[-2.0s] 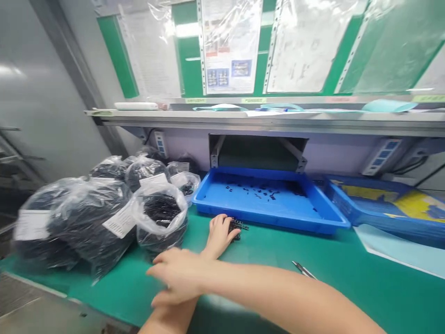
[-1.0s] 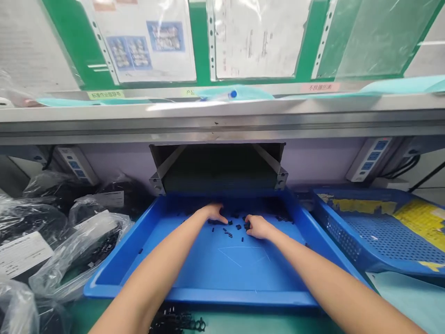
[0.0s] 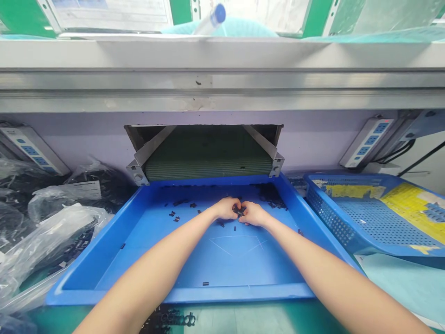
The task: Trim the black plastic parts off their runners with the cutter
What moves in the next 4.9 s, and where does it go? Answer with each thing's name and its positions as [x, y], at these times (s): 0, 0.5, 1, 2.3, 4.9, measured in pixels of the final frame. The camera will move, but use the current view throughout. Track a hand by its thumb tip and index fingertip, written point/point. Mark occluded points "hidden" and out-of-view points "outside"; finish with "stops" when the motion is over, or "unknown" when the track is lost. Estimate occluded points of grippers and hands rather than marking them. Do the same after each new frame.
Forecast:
handful of small black plastic parts: [238, 210] [246, 205] [253, 207] hidden [248, 206]
left hand: [240, 214]/[240, 210] [246, 196]/[246, 199] [242, 192]/[246, 195] [242, 201]/[240, 199] [250, 202]/[253, 201]
right hand: [236, 214]/[237, 212] [245, 195]/[241, 205] [251, 191]/[242, 198] unknown

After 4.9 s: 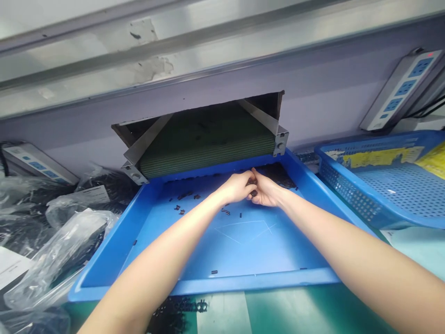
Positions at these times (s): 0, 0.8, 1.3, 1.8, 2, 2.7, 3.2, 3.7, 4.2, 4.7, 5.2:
handful of small black plastic parts: [253, 190] [248, 195] [247, 200] [248, 197] [244, 198] [251, 192] [252, 192] [242, 204] [245, 200] [229, 214] [222, 221]
left hand: [252, 186]/[255, 185] [235, 188]/[233, 183] [231, 192]/[228, 191] [209, 191]/[206, 195] [228, 182]/[229, 180] [182, 195]/[179, 196] [191, 191]/[189, 191] [241, 190]/[242, 188] [184, 208]/[182, 207] [212, 215]/[213, 213] [209, 201]/[208, 207]
right hand: [245, 170]/[239, 184] [242, 178]/[237, 192] [236, 184]/[234, 197] [234, 185]/[236, 195] [237, 179]/[232, 196] [236, 182]/[239, 187] [237, 184]/[240, 186] [232, 186]/[231, 200] [230, 192]/[233, 198] [222, 221]/[221, 217] [217, 225]/[218, 224]

